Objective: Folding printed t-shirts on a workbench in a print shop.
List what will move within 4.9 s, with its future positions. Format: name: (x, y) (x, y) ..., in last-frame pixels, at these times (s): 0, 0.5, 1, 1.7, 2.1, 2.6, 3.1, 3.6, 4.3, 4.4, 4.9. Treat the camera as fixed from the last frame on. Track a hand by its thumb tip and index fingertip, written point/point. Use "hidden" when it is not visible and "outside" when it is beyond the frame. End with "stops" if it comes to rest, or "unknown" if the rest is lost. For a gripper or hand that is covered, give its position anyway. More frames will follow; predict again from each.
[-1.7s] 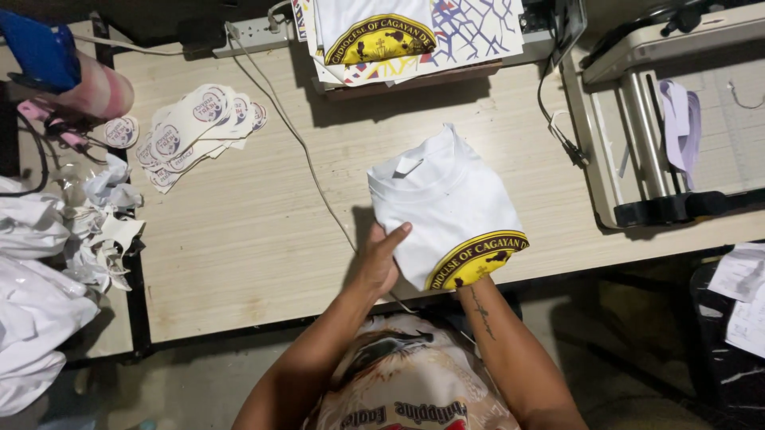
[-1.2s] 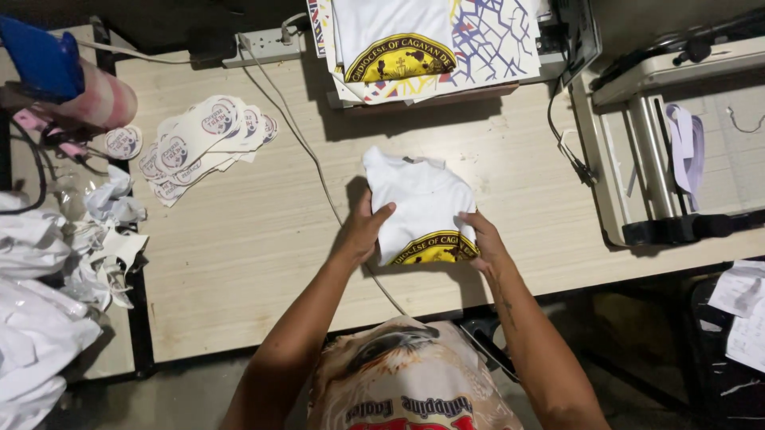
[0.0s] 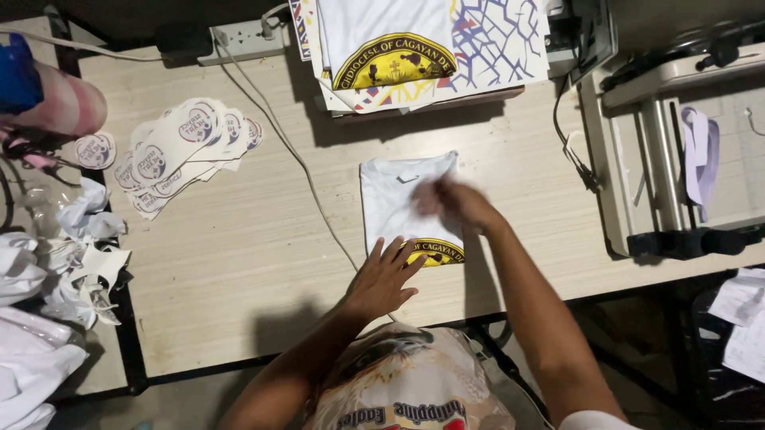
white t-shirt with yellow round emblem: (412, 213) (414, 213) (414, 211) (417, 213) (430, 192) outside outside outside stops
left hand: (417, 291)/(424, 253) (418, 293)/(425, 255) (391, 226)/(370, 219) (394, 218)/(385, 205) (384, 194)/(375, 152) (335, 18)/outside (346, 58)/(336, 19) (311, 197)/(305, 184) outside outside outside
right hand: (446, 175)/(424, 189) (468, 168)/(470, 155) (442, 220)/(462, 216) (452, 216)/(450, 216) (482, 180)/(479, 160) (443, 3)/outside (428, 29)/(431, 4) (349, 176)/(363, 169) (212, 308)/(228, 295) (183, 325)/(199, 311) (66, 424)/(3, 368)

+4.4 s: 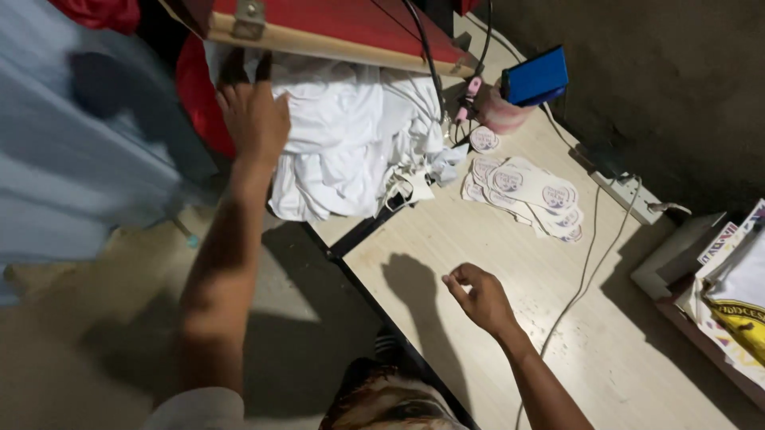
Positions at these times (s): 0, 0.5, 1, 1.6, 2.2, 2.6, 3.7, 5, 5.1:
white t-shirt with yellow round emblem: (323, 129) (332, 131) (664, 176) (751, 299) outside outside outside outside outside
left hand: (283, 90)/(260, 48) (294, 152)/(298, 153) (537, 280)/(534, 210) (568, 257)/(553, 246) (699, 183)/(743, 182) outside (735, 258)/outside outside outside
right hand: (444, 277)/(452, 281) (404, 257)/(434, 194) (509, 261)/(567, 185) outside unknown

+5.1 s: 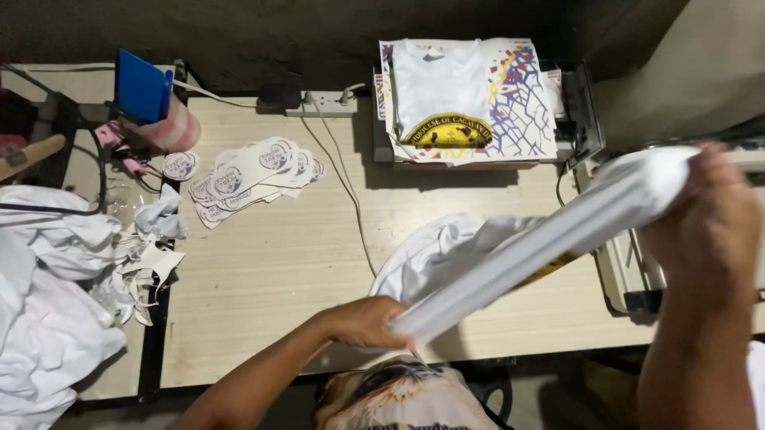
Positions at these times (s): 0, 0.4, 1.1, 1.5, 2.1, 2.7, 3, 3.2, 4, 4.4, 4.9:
white t-shirt with yellow round emblem: (514, 260) (554, 224) (439, 181) (406, 209) (404, 236) (413, 182) (416, 72) (430, 141) (396, 232) (399, 238) (402, 241)
left hand: (407, 355)/(412, 334) (321, 257)/(330, 242) (147, 159)/(159, 151) (211, 200)/(220, 197) (217, 205)/(233, 200) (113, 101)/(134, 105) (76, 25)/(105, 24) (140, 139)/(151, 139) (247, 281)/(239, 288) (249, 288)/(237, 298) (246, 294)/(235, 306)

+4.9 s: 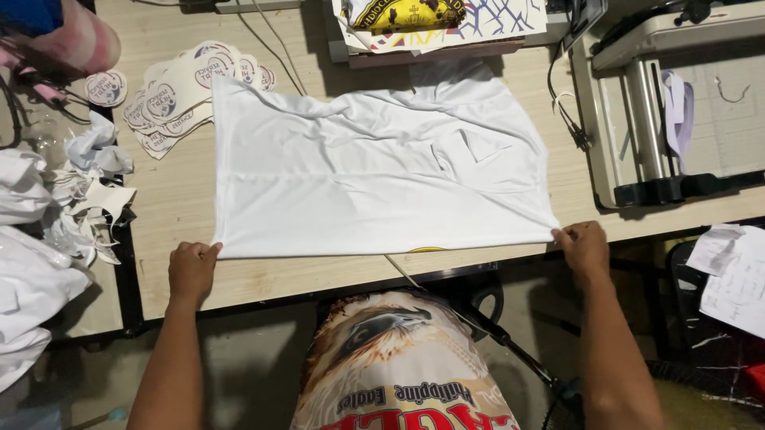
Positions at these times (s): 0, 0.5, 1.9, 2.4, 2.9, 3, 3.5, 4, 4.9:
white t-shirt with yellow round emblem: (382, 171) (387, 172) (386, 179) (387, 176) (378, 181) (378, 186) (384, 167) (383, 203) (382, 205)
left hand: (219, 245)/(210, 257) (227, 254)/(217, 264) (274, 174)/(267, 174) (255, 153)/(248, 148) (251, 123)/(248, 98) (252, 125)/(250, 105) (207, 113)/(206, 107) (213, 207)/(214, 199) (242, 195)/(236, 168)
right hand: (552, 233)/(565, 234) (557, 231)/(570, 234) (502, 201)/(498, 189) (522, 169)/(523, 163) (483, 104)/(500, 89) (483, 106)/(496, 100) (548, 89)/(550, 93) (534, 202)/(535, 204) (523, 166)/(529, 145)

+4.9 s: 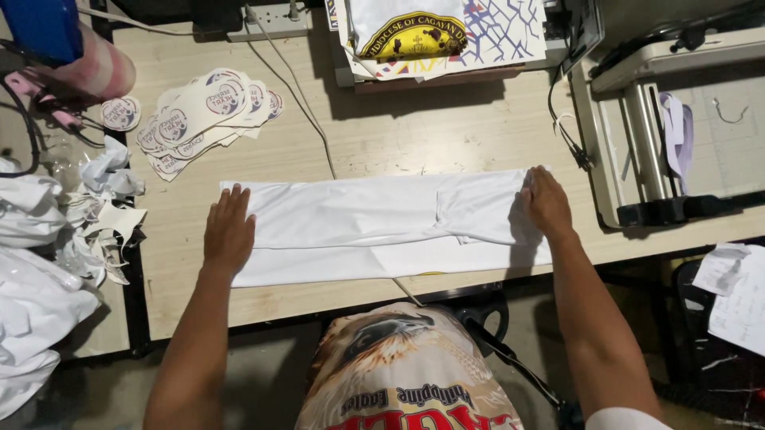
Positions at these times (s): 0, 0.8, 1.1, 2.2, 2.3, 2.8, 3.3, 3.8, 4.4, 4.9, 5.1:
white t-shirt with yellow round emblem: (388, 228) (395, 216) (388, 218) (400, 218) (400, 216) (442, 214) (449, 215) (447, 219) stops
left hand: (251, 217)/(246, 191) (233, 240)/(240, 225) (231, 244)/(231, 241) (254, 227)/(235, 234) (255, 226)/(238, 228) (389, 231)/(383, 203) (340, 240)/(337, 229) (422, 297)/(431, 266) (350, 186)/(339, 177) (337, 196)/(321, 197) (355, 236)/(333, 239)
right hand: (528, 189)/(534, 168) (417, 237)/(411, 220) (416, 233)/(412, 224) (343, 264)/(341, 248) (340, 260)/(338, 246) (409, 203)/(394, 211) (430, 216)/(429, 211) (427, 179)/(437, 170) (398, 240)/(402, 210) (408, 238)/(410, 215) (414, 230)/(413, 221)

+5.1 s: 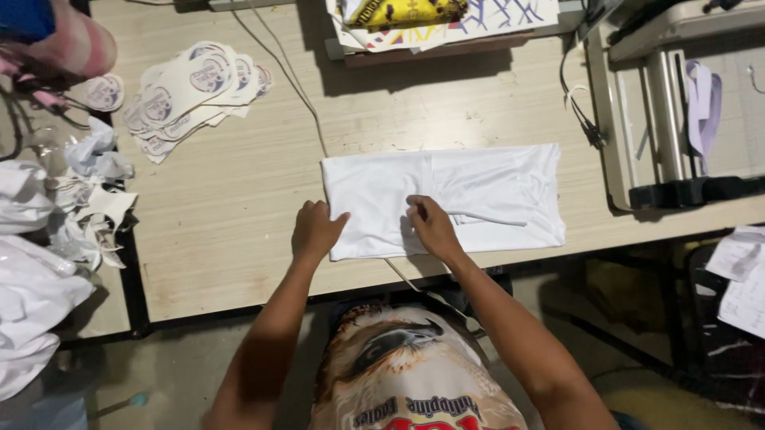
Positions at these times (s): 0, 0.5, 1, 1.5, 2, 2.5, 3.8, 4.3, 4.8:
white t-shirt with yellow round emblem: (445, 201) (482, 195) (499, 200) (508, 198) (513, 199) (514, 205) (512, 202) (515, 203) (499, 189)
left hand: (348, 216)/(327, 219) (464, 206)/(438, 170) (458, 236)/(462, 210) (467, 253)/(479, 222) (490, 230)/(485, 177) (492, 233)/(478, 171) (478, 215)/(450, 192) (564, 268)/(577, 215) (474, 205)/(445, 175)
right hand: (410, 210)/(410, 200) (491, 183)/(464, 184) (553, 197)/(547, 193) (571, 195)/(567, 192) (484, 211)/(493, 178) (512, 183)/(537, 150) (520, 216)/(524, 204) (540, 223)/(514, 221) (528, 203)/(491, 202)

